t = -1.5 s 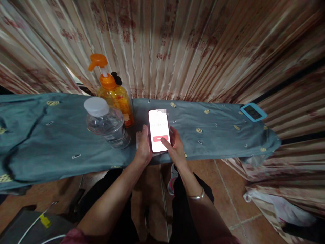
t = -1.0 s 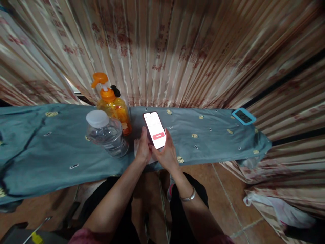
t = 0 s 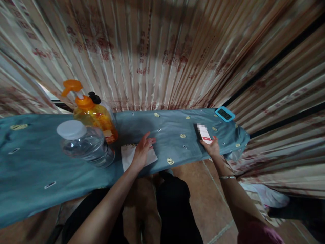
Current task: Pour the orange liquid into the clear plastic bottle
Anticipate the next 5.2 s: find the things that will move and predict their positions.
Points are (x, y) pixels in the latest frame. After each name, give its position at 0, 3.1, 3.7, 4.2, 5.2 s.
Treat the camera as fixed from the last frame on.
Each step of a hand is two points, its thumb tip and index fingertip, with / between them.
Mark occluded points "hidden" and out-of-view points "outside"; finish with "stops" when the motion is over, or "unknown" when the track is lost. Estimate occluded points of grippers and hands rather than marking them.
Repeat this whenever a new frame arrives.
smartphone: (204, 134) (217, 127) (218, 131) stops
white bottle cap: (72, 129) (72, 129) (72, 129) (72, 129) (86, 128)
left hand: (151, 137)/(151, 134) (154, 145)/(152, 140) (154, 145)/(152, 140) (153, 154)/(152, 161) (108, 146)/(71, 131)
right hand: (201, 140)/(213, 136) (214, 134)/(226, 131) (209, 141)/(221, 139) (173, 153)/(175, 145) (145, 150)/(146, 143)

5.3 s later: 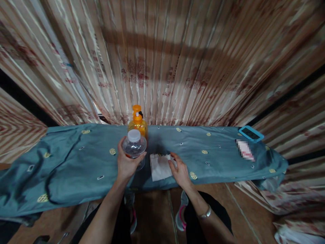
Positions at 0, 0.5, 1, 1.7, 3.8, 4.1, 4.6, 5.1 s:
clear plastic bottle: (135, 150) (142, 148) (140, 152) stops
white bottle cap: (134, 136) (144, 135) hidden hidden (180, 143) (180, 143) (190, 147) (201, 157)
left hand: (145, 151)/(125, 137) (149, 152)/(134, 137) (150, 154)/(135, 140) (148, 157)/(134, 140) (183, 185)/(183, 194) (184, 184)/(184, 194) (186, 182)/(185, 190) (188, 187)/(188, 192)
right hand: (169, 160)/(169, 153) (168, 154)/(167, 148) (127, 139)/(144, 138) (132, 144)/(140, 138) (177, 145)/(179, 141) (178, 145)/(181, 141) (188, 149)/(189, 145) (200, 158)/(202, 154)

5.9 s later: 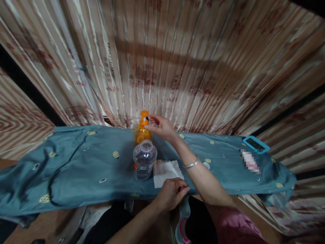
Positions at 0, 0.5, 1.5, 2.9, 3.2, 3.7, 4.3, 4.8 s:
orange soap bottle: (143, 135) (147, 135) (177, 156) (174, 157) stops
orange pump dispenser with tube: (144, 119) (153, 120) (192, 138) (190, 141) stops
left hand: (187, 189)/(187, 195) (187, 189)/(188, 194) (179, 168)/(163, 144) (180, 166)/(169, 153) stops
right hand: (144, 127)/(147, 117) (146, 126)/(151, 124) (186, 145)/(185, 142) (180, 150)/(183, 142) (180, 150)/(183, 137) (180, 150)/(185, 140) (182, 151)/(183, 141) (184, 151)/(181, 141)

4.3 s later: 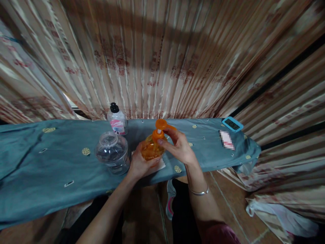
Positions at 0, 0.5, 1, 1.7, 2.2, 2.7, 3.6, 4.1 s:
orange soap bottle: (152, 148) (153, 148) (154, 148) (157, 148) (157, 147) (155, 146) (155, 147) (159, 154)
orange pump dispenser with tube: (159, 131) (161, 130) (164, 128) (180, 117) (232, 102) (300, 146) (195, 143) (197, 147)
left hand: (159, 157)/(150, 143) (159, 157)/(149, 143) (160, 157)/(151, 143) (161, 158)/(151, 144) (160, 157)/(151, 143) (159, 156)/(150, 142) (158, 156)/(143, 135) (160, 168)/(143, 150)
right hand: (155, 142)/(157, 130) (156, 141)/(154, 130) (155, 139)/(158, 129) (167, 130)/(171, 121) (213, 119)/(220, 103) (277, 157)/(268, 144) (194, 147)/(198, 146) (177, 152)/(181, 144)

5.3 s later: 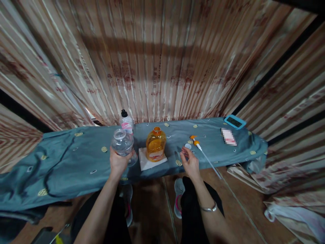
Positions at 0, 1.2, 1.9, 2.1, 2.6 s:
clear plastic bottle: (123, 146) (170, 165) (179, 156) (178, 155) (175, 157)
left hand: (133, 150)/(119, 143) (176, 183)/(169, 160) (160, 145)/(152, 133) (160, 143)/(151, 132) (157, 147)/(148, 135)
right hand: (180, 152)/(181, 148) (185, 178)/(169, 176) (193, 168)/(181, 163) (191, 167)/(180, 163) (188, 167)/(179, 163)

